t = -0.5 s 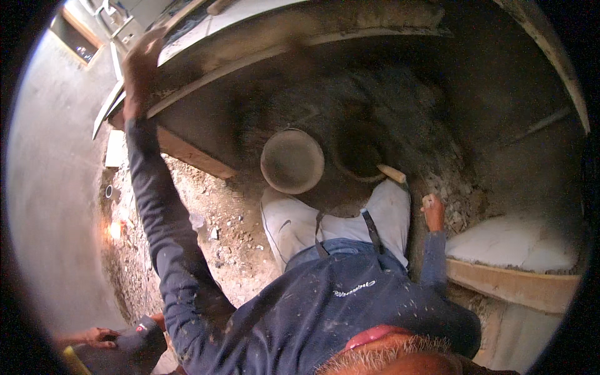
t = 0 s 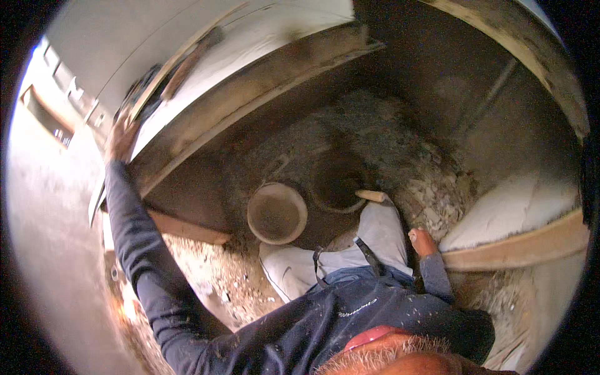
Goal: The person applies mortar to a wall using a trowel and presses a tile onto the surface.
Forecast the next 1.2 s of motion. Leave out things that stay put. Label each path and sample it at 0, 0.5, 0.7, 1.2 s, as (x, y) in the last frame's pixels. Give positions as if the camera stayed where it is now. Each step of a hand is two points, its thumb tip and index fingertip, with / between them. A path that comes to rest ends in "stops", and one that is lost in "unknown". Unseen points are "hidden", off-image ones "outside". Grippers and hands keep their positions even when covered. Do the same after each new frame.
long beige tile strip: (145, 96) (110, 95) (119, 91) (292, 178)
left hand: (134, 123)/(128, 112) (94, 158)/(89, 153) (91, 208)/(83, 195) (152, 227)/(149, 214)
right hand: (413, 234)/(412, 234) (405, 217)/(406, 217) (391, 205)/(392, 205) (418, 201)/(388, 154)

